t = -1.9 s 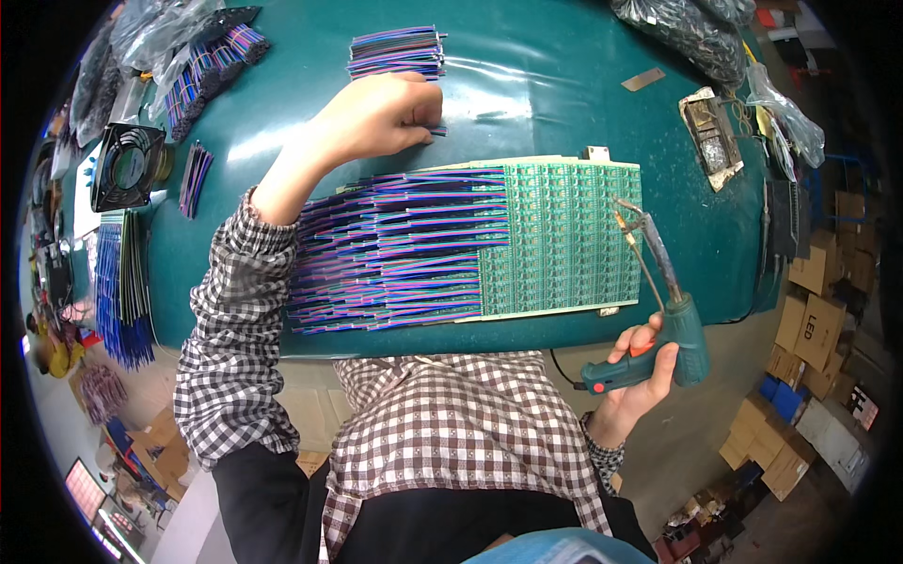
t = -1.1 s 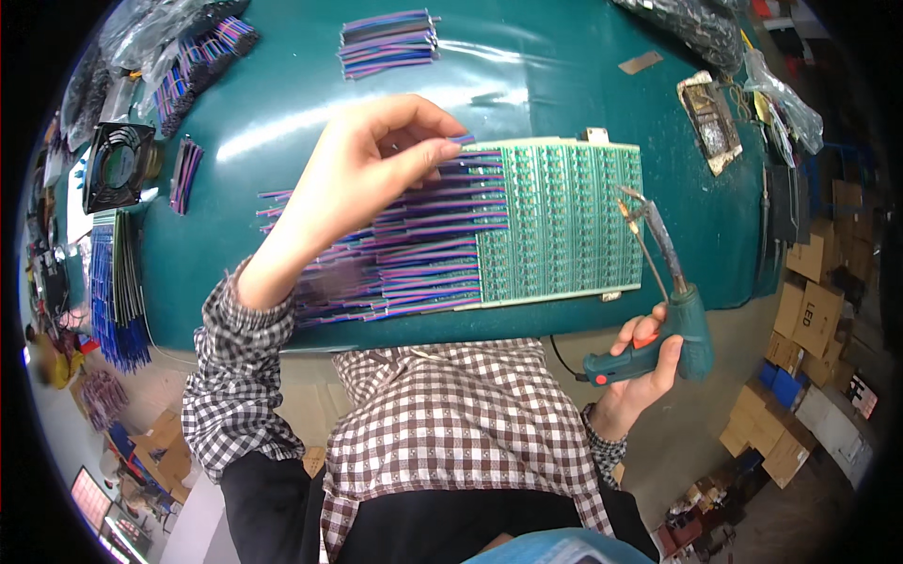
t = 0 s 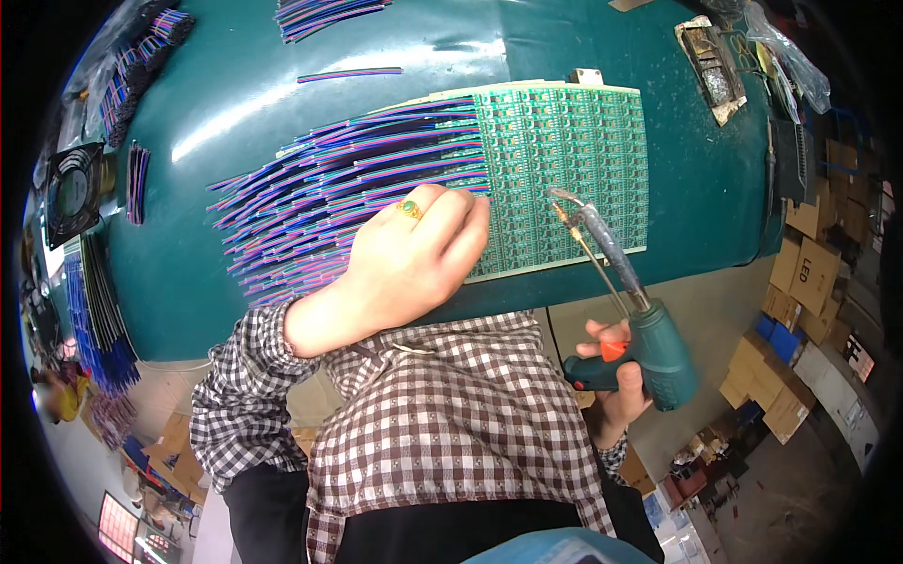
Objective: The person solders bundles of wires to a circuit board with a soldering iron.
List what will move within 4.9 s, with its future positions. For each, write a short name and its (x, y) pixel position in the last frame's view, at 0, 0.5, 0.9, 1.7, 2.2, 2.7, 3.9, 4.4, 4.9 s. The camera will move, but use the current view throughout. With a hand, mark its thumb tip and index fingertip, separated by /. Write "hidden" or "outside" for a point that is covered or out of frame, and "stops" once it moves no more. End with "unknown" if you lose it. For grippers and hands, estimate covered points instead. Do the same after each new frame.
teal soldering gun: (652, 330) (618, 332) stops
right hand: (630, 369)/(623, 314) (567, 367)/(590, 326) (556, 367)/(585, 321) (556, 367)/(589, 322) (556, 367)/(585, 321) (558, 367)/(586, 324) (549, 370)/(583, 326) (555, 372)/(587, 328) (573, 367)/(573, 351)

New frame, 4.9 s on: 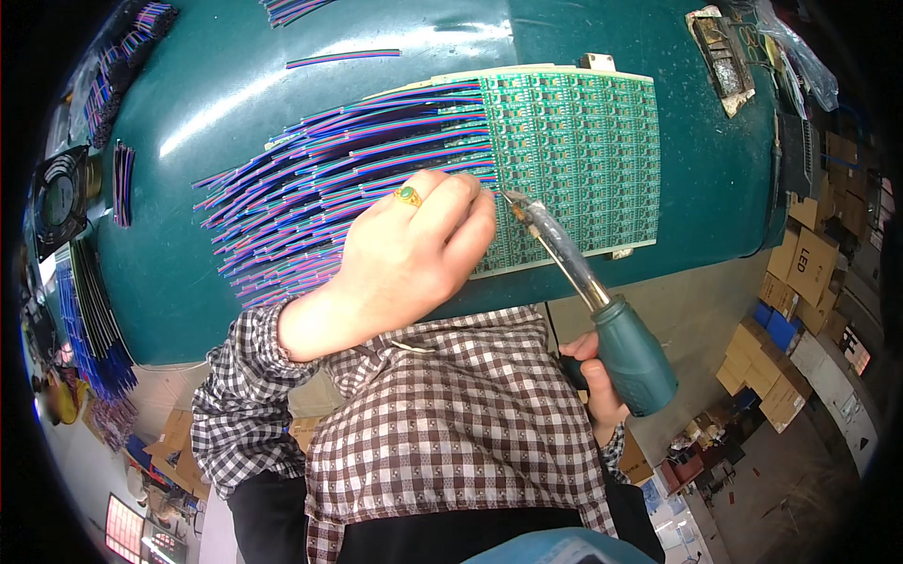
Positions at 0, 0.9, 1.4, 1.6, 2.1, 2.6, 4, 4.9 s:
teal soldering gun: (619, 326) (614, 324) (621, 328) (619, 327) (616, 326) (615, 326) (678, 298) (654, 320)
right hand: (581, 361)/(580, 344) (557, 366)/(588, 321) (567, 366)/(595, 320) (564, 370)/(592, 324) (559, 369)/(586, 326) (566, 366)/(584, 332) (662, 331)/(646, 283) (632, 359)/(624, 303)

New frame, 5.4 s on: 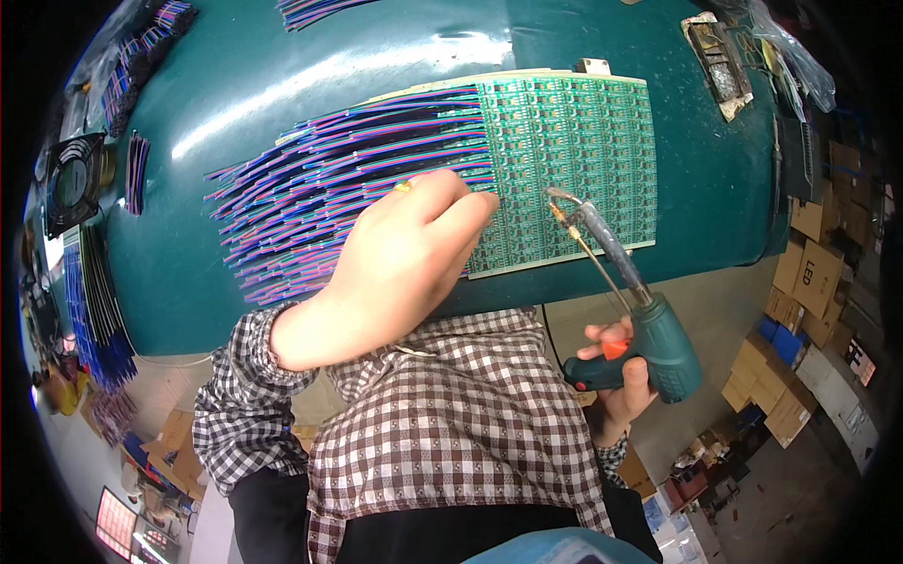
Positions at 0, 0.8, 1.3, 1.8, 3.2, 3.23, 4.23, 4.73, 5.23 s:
teal soldering gun: (655, 324) (639, 334) (624, 333) (647, 326) (649, 328) (649, 328) (619, 326) (615, 324) (623, 331)
left hand: (463, 225)/(488, 204) (466, 241)/(482, 208) (466, 241)/(483, 205) (491, 291)/(512, 284) (461, 247)/(495, 208) (458, 246)/(490, 207) (463, 236)/(481, 210) stops
right hand: (635, 364)/(624, 310) (610, 374)/(606, 322) (584, 371)/(596, 324) (617, 366)/(615, 312) (618, 371)/(619, 312) (618, 370)/(618, 313) (584, 364)/(582, 339) (581, 359)/(579, 346) (586, 366)/(593, 321)

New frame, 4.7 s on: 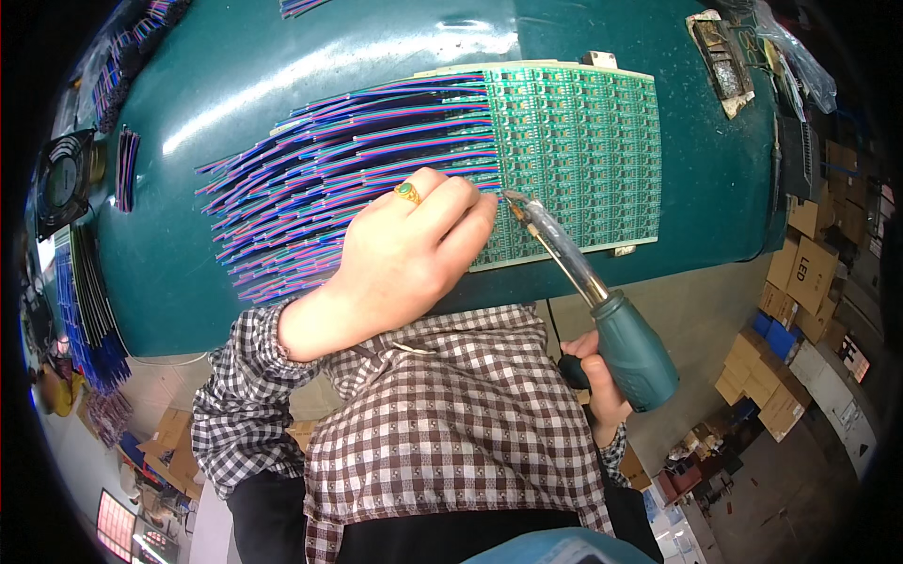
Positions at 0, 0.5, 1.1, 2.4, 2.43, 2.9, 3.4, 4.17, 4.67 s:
right hand: (583, 355)/(580, 342) (589, 362)/(594, 317) (581, 363)/(587, 315) (579, 365)/(590, 314) (579, 365)/(590, 314) (576, 366)/(587, 315) (585, 366)/(595, 315) (577, 367)/(587, 318) (572, 369)/(586, 315)

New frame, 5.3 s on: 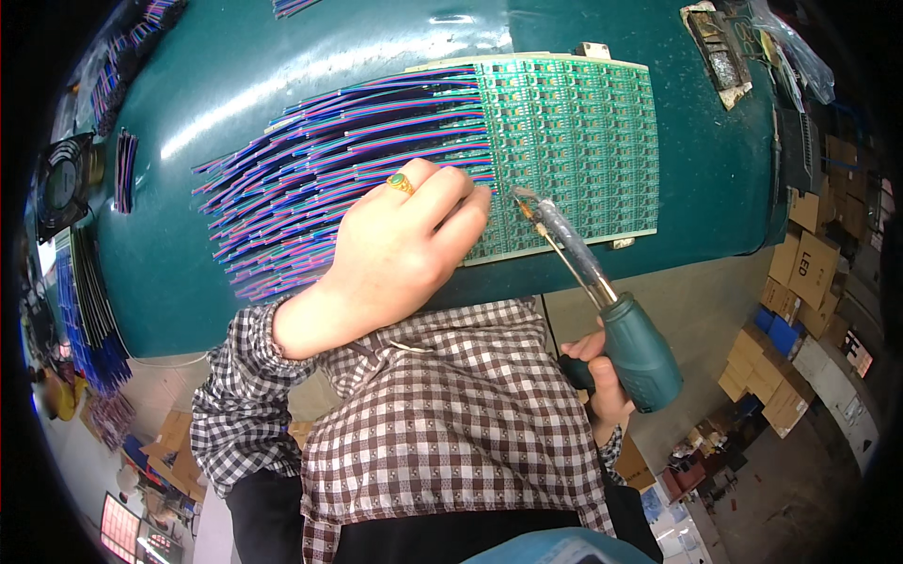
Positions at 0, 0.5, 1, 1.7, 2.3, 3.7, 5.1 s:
teal soldering gun: (625, 323) (615, 322) (614, 322) (629, 323) (774, 197) (733, 211) (626, 335)
right hand: (585, 363)/(594, 309) (573, 364)/(587, 310) (571, 367)/(583, 313) (592, 363)/(598, 312) (768, 194)/(759, 185) (738, 227)/(716, 197) (592, 376)/(589, 338)

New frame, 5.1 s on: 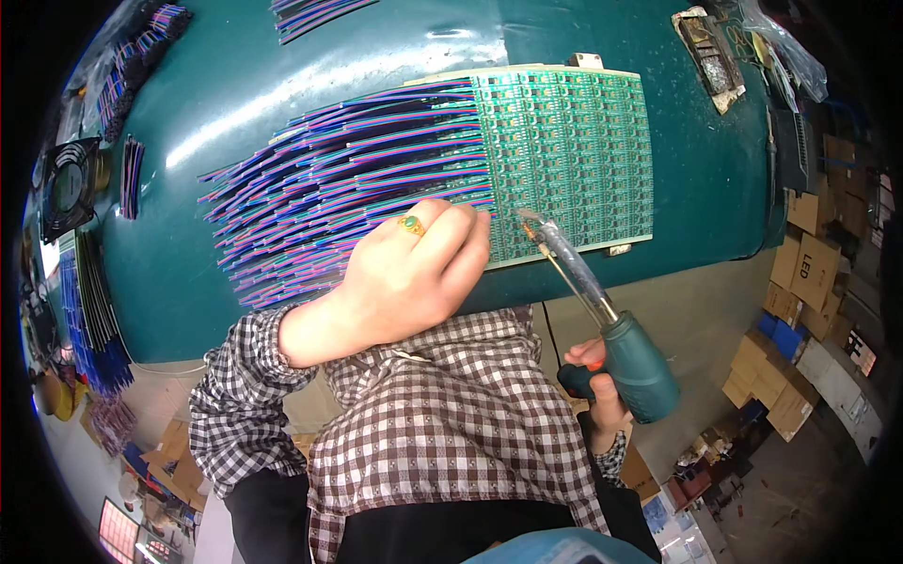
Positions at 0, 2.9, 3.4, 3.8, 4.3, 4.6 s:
right hand: (591, 381)/(588, 344) (555, 383)/(588, 332) (557, 381)/(586, 333) (556, 385)/(588, 334) (553, 383)/(584, 337) (562, 383)/(582, 343)

